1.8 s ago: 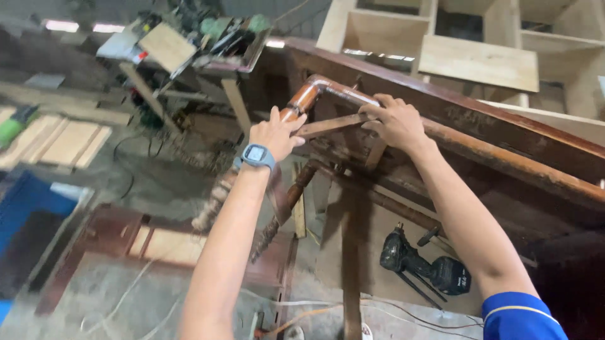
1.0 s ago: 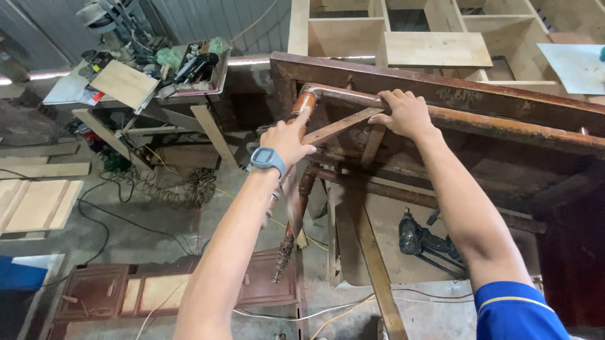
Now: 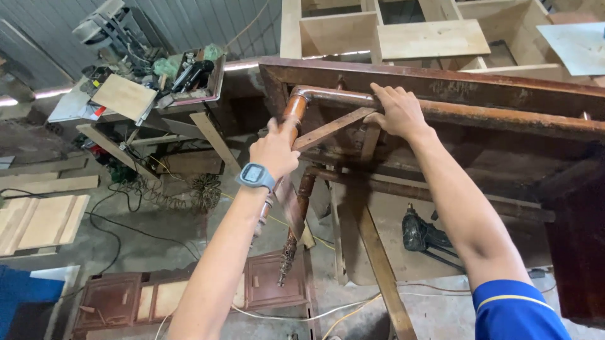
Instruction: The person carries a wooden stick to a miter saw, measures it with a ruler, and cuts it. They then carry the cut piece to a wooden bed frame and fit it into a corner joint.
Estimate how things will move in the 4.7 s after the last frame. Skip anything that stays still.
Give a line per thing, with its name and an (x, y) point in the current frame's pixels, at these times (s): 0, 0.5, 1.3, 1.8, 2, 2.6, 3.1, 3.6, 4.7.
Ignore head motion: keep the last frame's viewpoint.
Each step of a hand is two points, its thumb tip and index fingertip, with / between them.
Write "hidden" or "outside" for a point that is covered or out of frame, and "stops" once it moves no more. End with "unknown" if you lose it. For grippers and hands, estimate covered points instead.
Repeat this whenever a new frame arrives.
left hand: (300, 156)/(294, 117) (305, 158)/(301, 141) (301, 152)/(297, 141) (304, 153)/(295, 142) (303, 155)/(296, 140) (303, 154)/(298, 140) (303, 152)/(294, 119) (302, 149)/(272, 142) (296, 150)/(270, 145)
right hand: (368, 120)/(373, 85) (367, 120)/(369, 86) (366, 119)/(371, 91) (365, 119)/(370, 91) (366, 118)/(365, 87) (366, 118)/(362, 102) (369, 117)/(371, 88) (368, 116)/(370, 93) (364, 117)/(367, 95)

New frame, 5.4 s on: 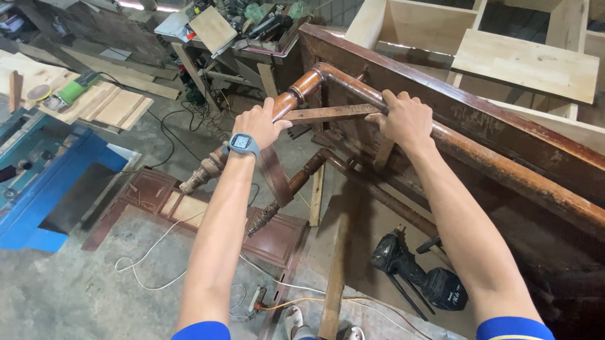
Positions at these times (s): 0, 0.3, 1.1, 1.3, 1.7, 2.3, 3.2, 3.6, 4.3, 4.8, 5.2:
left hand: (289, 123)/(271, 109) (289, 122)/(272, 108) (290, 123)/(271, 109) (290, 123)/(271, 109) (290, 123)/(272, 109) (292, 125)/(274, 109) (290, 120)/(296, 114) (291, 118)/(297, 106) (255, 140)/(256, 137) (251, 154)/(234, 144) (252, 153)/(234, 144)

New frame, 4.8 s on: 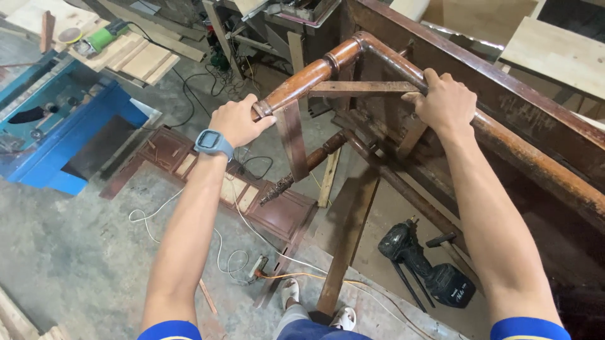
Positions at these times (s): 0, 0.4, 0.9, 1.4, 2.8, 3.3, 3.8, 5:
short brown wooden brace with mitered ends: (361, 88) (362, 88) (364, 87) (366, 88) (348, 112) (330, 126) (328, 125) (328, 119)
left hand: (274, 120)/(258, 108) (275, 119)/(258, 109) (273, 119)/(257, 110) (311, 116)/(330, 82) (314, 127)/(311, 107) (296, 130)/(296, 112) (297, 130)/(297, 111) (287, 124)/(302, 107)
right hand: (409, 96)/(427, 75) (408, 95)/(426, 76) (407, 95)/(426, 77) (409, 93)/(432, 77) (396, 108)/(431, 75) (403, 105)/(429, 74) (361, 124)/(360, 115) (364, 115)/(364, 115)

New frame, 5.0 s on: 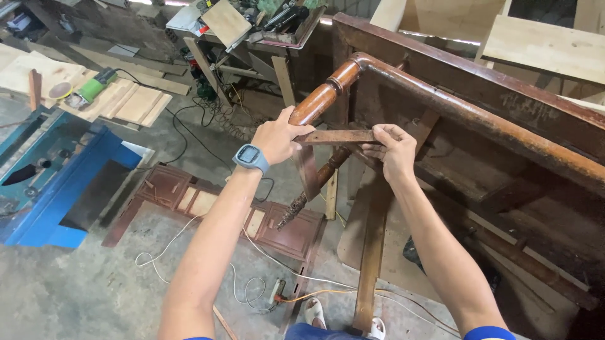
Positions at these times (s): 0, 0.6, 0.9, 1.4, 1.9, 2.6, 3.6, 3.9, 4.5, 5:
short brown wooden brace with mitered ends: (340, 137) (348, 137) (348, 138) (348, 140) (346, 138) (348, 140) (349, 138) (352, 138) (406, 118) (360, 105)
left hand: (300, 147)/(313, 129) (300, 146)/(314, 128) (301, 147)/(316, 128) (301, 147)/(314, 130) (301, 145)/(318, 125) (302, 147)/(312, 130) (302, 144)/(313, 128) (304, 143)/(319, 123) (306, 134)/(313, 103) (309, 142)/(298, 93)
right hand: (376, 128)/(376, 128) (366, 146)/(372, 129) (367, 145)/(374, 130) (373, 146)/(382, 119) (373, 145)/(376, 131) (398, 153)/(424, 94) (347, 132)/(345, 138) (324, 128)/(328, 129) (383, 112)/(387, 116) (339, 107)/(346, 104)

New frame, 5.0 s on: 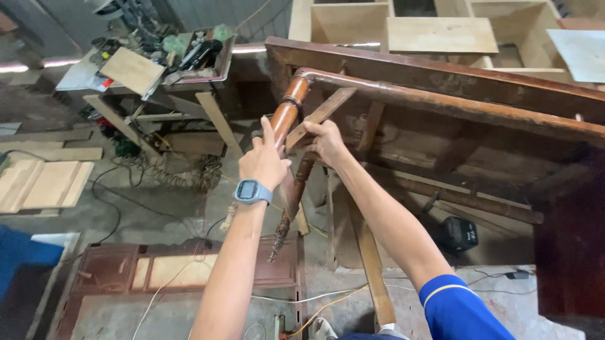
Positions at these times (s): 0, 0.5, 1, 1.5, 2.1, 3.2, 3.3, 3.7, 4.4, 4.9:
short brown wooden brace with mitered ends: (320, 115) (321, 120) (327, 113) (328, 113) (331, 113) (326, 116) (327, 115) (325, 116) (327, 114) (332, 111)
left hand: (290, 163)/(264, 119) (296, 147)/(263, 123) (295, 141)/(261, 125) (297, 134)/(277, 103) (302, 132)/(276, 104) (279, 122)/(268, 107) (277, 119)/(269, 111) (301, 139)/(279, 101) (296, 133)/(295, 117) (310, 130)/(299, 100)
right hand: (303, 123)/(305, 119) (304, 124)/(306, 119) (309, 118)/(309, 117) (309, 116)/(312, 116) (312, 114)/(314, 117) (334, 108)/(332, 108) (334, 106)/(332, 107) stops

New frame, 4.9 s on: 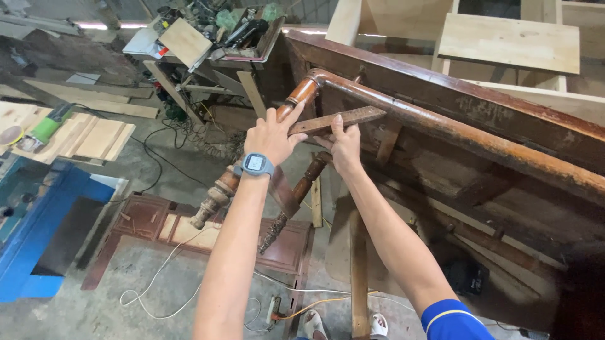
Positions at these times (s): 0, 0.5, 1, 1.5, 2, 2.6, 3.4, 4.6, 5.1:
short brown wooden brace with mitered ends: (337, 120) (334, 121) (344, 143) (343, 197) (370, 304) (354, 224) (322, 151) (324, 157) (334, 133)
left hand: (306, 137)/(301, 104) (307, 136)/(294, 98) (319, 155)/(312, 140) (296, 200)/(299, 184) (322, 326)/(318, 307) (253, 259)/(241, 243) (277, 167)/(288, 145) (276, 167)/(288, 144) (271, 162)/(277, 128)
right hand: (338, 114)/(339, 111) (365, 133)/(368, 108) (381, 154)/(376, 128) (398, 201)/(398, 183) (372, 303)/(358, 274) (336, 224)/(339, 208) (308, 146)/(312, 142) (322, 148)/(331, 141) (336, 123)/(345, 119)

